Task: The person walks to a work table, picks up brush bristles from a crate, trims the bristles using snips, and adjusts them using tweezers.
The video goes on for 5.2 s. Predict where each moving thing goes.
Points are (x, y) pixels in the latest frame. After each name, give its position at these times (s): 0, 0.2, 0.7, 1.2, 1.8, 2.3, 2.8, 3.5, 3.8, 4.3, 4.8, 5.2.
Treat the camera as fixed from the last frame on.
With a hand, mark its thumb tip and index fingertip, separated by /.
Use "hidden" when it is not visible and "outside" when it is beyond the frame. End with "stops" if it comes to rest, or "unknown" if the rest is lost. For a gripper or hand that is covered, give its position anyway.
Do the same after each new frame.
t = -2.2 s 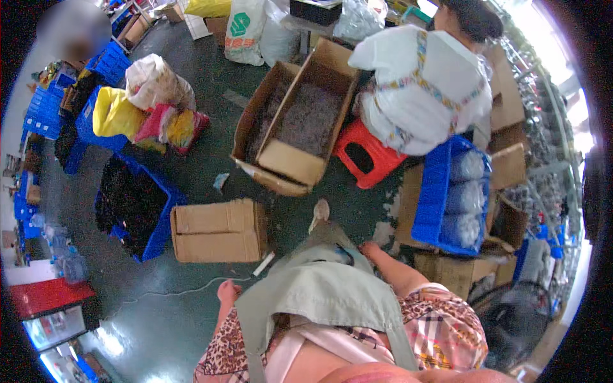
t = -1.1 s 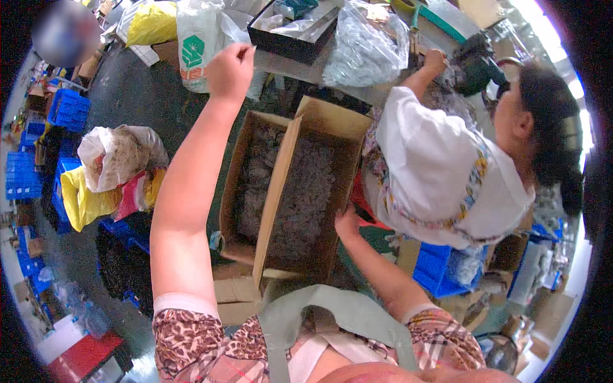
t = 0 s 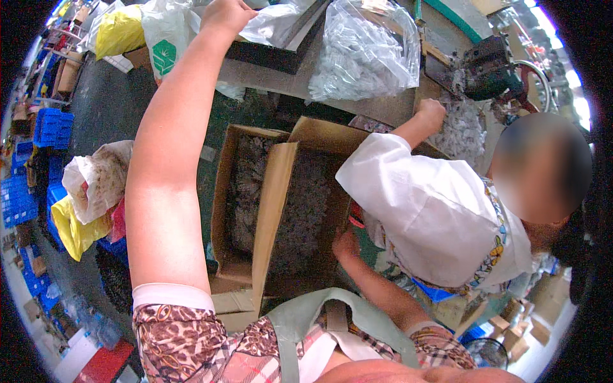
clear plastic bag: (275, 24) (274, 19) (284, 20) (276, 15) (220, 57) (223, 108) (306, 317) (347, 362) (336, 367) (361, 381) outside outside
left hand: (252, 11)/(244, 15) (249, 4)/(239, 15) (259, 12)/(249, 12) outside/(248, 14) (198, 139)/(185, 129) (211, 227)/(198, 200) (249, 292)/(262, 280) (339, 312)/(341, 311) (342, 296)/(339, 296) (351, 324)/(352, 327) (358, 369)/(356, 366) outside
right hand: (336, 231)/(346, 223) (333, 229)/(344, 220) (335, 231)/(350, 220) (266, 79)/(271, 58) (282, 35)/(278, 24) (246, 132)/(243, 93) (321, 354)/(309, 331) (351, 369)/(351, 364) (338, 380)/(339, 374) outside outside outside

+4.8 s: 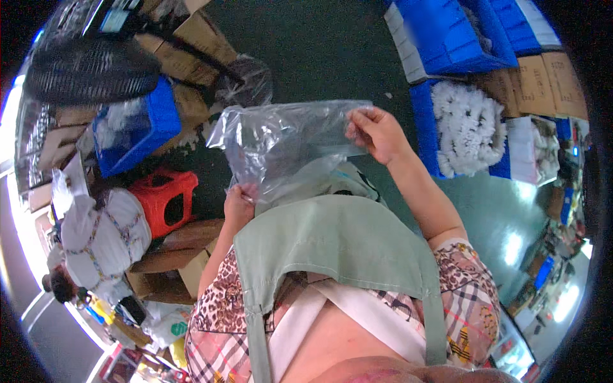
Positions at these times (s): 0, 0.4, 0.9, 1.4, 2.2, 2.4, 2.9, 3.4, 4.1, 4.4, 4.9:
clear plastic bag: (287, 146) (377, 44) outside outside outside outside hidden hidden hidden hidden hidden
left hand: (243, 187)/(246, 186) (308, 60)/(289, 51) outside outside outside outside outside unknown
right hand: (352, 117)/(347, 119) (416, 22)/(419, 33) outside outside outside outside unknown

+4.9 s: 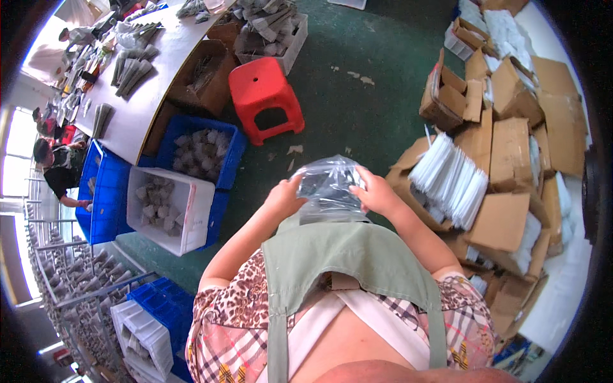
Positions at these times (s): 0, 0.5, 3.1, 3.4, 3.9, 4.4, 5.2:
clear plastic bag: (330, 189) (337, 51) hidden hidden hidden outside (124, 19)
left hand: (305, 197)/(302, 174) (321, 41)/(314, 32) unknown
right hand: (353, 189)/(358, 168) (377, 4)/(369, 2) unknown

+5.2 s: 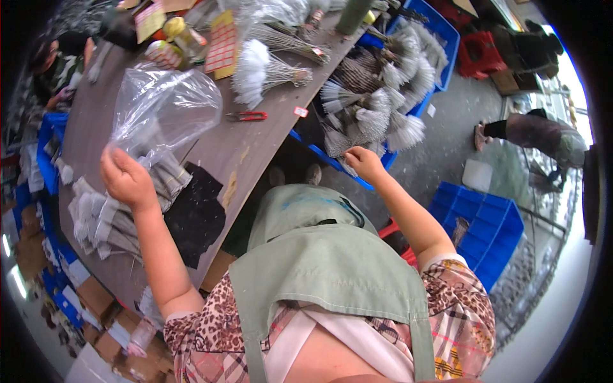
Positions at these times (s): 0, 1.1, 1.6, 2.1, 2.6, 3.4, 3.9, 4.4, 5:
clear plastic bag: (163, 110) (186, 116) stops
bundle of white-tipped wire brushes: hidden (371, 133) (371, 136) (380, 139) (376, 138) (360, 156) (328, 198) (277, 209) (199, 241)
bundle of white-tipped wire brushes: hidden (378, 120) (379, 122) (387, 124) (387, 119) (377, 136) (350, 179) (291, 182) (188, 224)
long thin wire brush: hidden hidden hidden hidden hidden (373, 116) (360, 135) (369, 128) (369, 124)
left hand: (114, 150)/(109, 147) (357, 112)/(363, 119) (362, 112)/(365, 115) (373, 118)/(369, 122) (376, 99)/(373, 110) (364, 123)/(366, 129) (340, 165)/(341, 170) (281, 161)/(287, 166) (203, 223)/(211, 204)
right hand: (347, 156)/(347, 156) (380, 96)/(388, 98) (366, 105)/(377, 103) (377, 116)/(379, 109) (384, 107)/(379, 107) (377, 101)/(374, 104) (377, 103)/(374, 102) (365, 131)/(365, 124) (222, 232)/(190, 184)

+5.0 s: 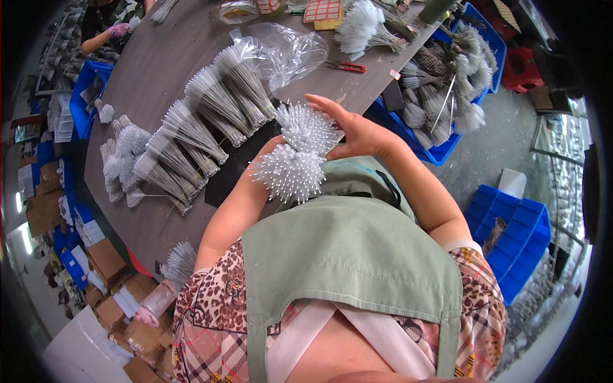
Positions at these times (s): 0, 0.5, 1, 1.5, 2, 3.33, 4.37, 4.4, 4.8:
bundle of white-tipped wire brushes: (289, 172) (291, 169) (299, 182) (279, 175) (257, 116) (361, 121) stops
bundle of white-tipped wire brushes: (308, 129) (329, 102) (313, 98) (320, 91) stops
red-handled snips: (346, 67) (346, 67) (346, 67) (342, 68) (351, 77) (417, 87) (396, 125) (395, 126) (404, 85)
left hand: (302, 149)/(314, 132) (287, 134)/(309, 146) (282, 173)/(306, 173) (255, 198)/(278, 187) (274, 127)/(276, 115) (366, 130)/(367, 114) (362, 148)/(360, 124) (362, 149)/(360, 125) (377, 149)/(367, 122)
right hand: (329, 158)/(310, 95) (338, 130)/(317, 94) (317, 111)/(303, 88) (346, 73)/(341, 65) (361, 82)/(358, 77) (416, 93)/(383, 87) (397, 122)/(389, 110) (396, 124)/(388, 112) (386, 96)/(389, 94)

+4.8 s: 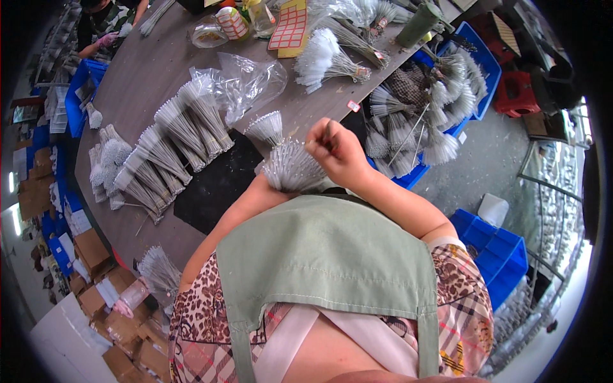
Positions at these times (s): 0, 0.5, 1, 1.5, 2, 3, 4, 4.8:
bundle of white-tipped wire brushes: (292, 167) (261, 160) (253, 160) (257, 154) (256, 141) (251, 165) hidden hidden
red-handled snips: (327, 137) (303, 90) (304, 98) (321, 126) (305, 154) (307, 170) (341, 138) (296, 159)
small thin wire brush: (316, 153) (309, 112) (295, 94) (300, 100) stops
left hand: (305, 192)/(302, 163) (276, 180)/(266, 154) (262, 170)/(257, 152) (262, 163)/(262, 150) (261, 156)/(250, 137) (269, 173)/(267, 157) unknown
right hand: (308, 148)/(310, 146) (302, 97)/(307, 93) (295, 101)/(296, 98) (309, 142)/(300, 143) (292, 171)/(288, 176) (288, 173)/(286, 167) (311, 141)/(318, 140) (304, 163)/(294, 178)

